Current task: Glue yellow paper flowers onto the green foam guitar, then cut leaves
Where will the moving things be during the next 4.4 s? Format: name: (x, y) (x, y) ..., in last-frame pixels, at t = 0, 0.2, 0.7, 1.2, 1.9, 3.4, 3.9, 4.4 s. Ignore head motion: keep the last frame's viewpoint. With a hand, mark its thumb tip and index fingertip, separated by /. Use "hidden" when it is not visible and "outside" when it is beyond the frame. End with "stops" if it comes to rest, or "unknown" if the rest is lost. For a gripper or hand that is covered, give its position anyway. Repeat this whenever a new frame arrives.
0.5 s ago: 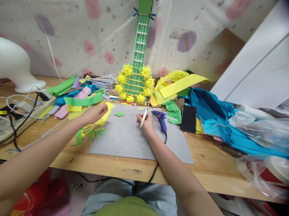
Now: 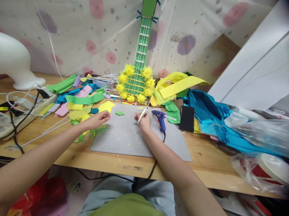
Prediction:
white-handled scissors: (144, 112) (145, 111) (140, 109) (141, 117) (137, 117) stops
left hand: (111, 119)/(109, 120) (113, 124)/(112, 124) (130, 115)/(127, 117) (131, 109)/(132, 113) (131, 112)/(131, 115) (133, 117)/(132, 120) stops
right hand: (136, 112)/(142, 113) (137, 111)/(142, 111) (131, 108)/(137, 109) (135, 124)/(142, 120) (131, 121)/(136, 122) (134, 123)/(138, 120) (133, 123)/(137, 121) (132, 124)/(136, 123)

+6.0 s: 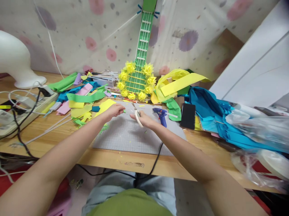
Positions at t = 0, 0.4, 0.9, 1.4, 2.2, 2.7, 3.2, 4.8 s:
white-handled scissors: (137, 114) (133, 115) (136, 114) (136, 114) (139, 107) (139, 112) (134, 115) (140, 112)
left hand: (126, 109)/(122, 111) (130, 111)/(131, 111) (132, 112)/(130, 112) (131, 113)/(131, 114) (133, 114)/(134, 112) (125, 108)/(122, 110) (131, 112)/(130, 112) (124, 102)/(124, 102)
right hand: (131, 116)/(135, 114) (127, 119)/(134, 116) (131, 121)/(135, 121) (133, 120)/(137, 118) (131, 109)/(135, 110) (132, 111)/(136, 112) (128, 120)/(134, 119) (134, 116)/(137, 117)

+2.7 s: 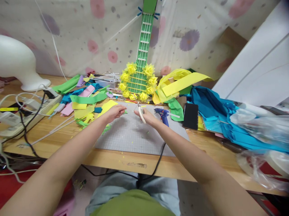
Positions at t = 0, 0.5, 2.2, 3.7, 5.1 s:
white-handled scissors: (141, 112) (135, 115) (141, 112) (136, 115) (138, 114)
left hand: (127, 109)/(123, 111) (132, 112)/(132, 112) (126, 103)/(126, 103) (131, 113)/(130, 113) (129, 113)/(127, 113)
right hand: (133, 112)/(138, 113) (130, 120)/(135, 119) (136, 117)/(139, 117) (134, 121)/(138, 115) (134, 118)/(138, 120)

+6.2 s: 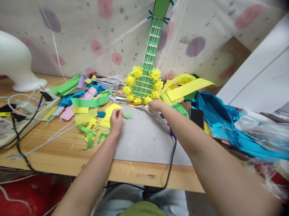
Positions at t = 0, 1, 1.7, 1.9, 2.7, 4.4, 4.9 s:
white-handled scissors: (149, 110) (146, 110) (147, 111) (143, 110) (144, 116) (145, 127) (145, 125)
left hand: (121, 111)/(121, 112) (123, 114)/(123, 112) (125, 113)/(122, 112) (124, 113)/(121, 113) (123, 112)/(120, 113) (139, 123)/(138, 123) (140, 124)/(138, 123)
right hand: (151, 111)/(150, 108) (148, 110)/(148, 108) (135, 117)/(132, 113) (144, 112)/(141, 108) (144, 120)/(142, 116) (144, 133)/(147, 132) (143, 131)/(146, 131)

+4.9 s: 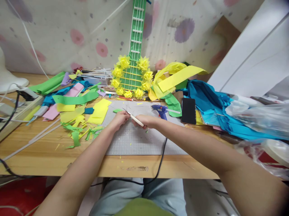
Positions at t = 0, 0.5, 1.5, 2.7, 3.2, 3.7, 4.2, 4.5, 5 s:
white-handled scissors: (134, 118) (134, 120) (131, 104) (160, 103) (167, 106) stops
small green paper leaf: (117, 111) (117, 111) (117, 111) (117, 111) (117, 111) (117, 111) (120, 113) (123, 113) (123, 114)
right hand: (133, 125)/(136, 125) (134, 126)/(137, 126) (131, 105)/(131, 102) (165, 106)/(165, 104) (163, 127)/(163, 127) (123, 112)/(121, 111) (132, 115)/(126, 113) (157, 123)/(162, 127) (156, 114)/(159, 115)

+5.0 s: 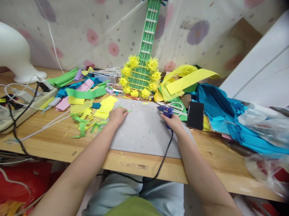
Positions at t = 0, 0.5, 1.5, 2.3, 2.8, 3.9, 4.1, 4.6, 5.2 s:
blue hot glue gun: (167, 112) (157, 101) (144, 102) (150, 101) (146, 109) (146, 109) (143, 110) (156, 106) (161, 105)
small green paper leaf: (128, 111) (130, 105) (134, 112) (130, 108) (130, 105) (130, 106) (130, 106) (130, 105) (133, 108)
left hand: (128, 112)/(127, 112) (131, 106)/(129, 108) (134, 110)/(132, 111) (131, 108)/(130, 108) (129, 105)/(128, 105) (129, 105)/(128, 105) (129, 105)/(128, 105) (129, 104)/(128, 104) (131, 107)/(123, 101)
right hand: (161, 114)/(164, 116) (146, 107)/(150, 105) (135, 110)/(139, 107) (143, 106)/(145, 110) (141, 112)/(142, 113) (141, 112)/(143, 112) (139, 113)/(142, 114) (151, 108)/(153, 109) (158, 105)/(168, 105)

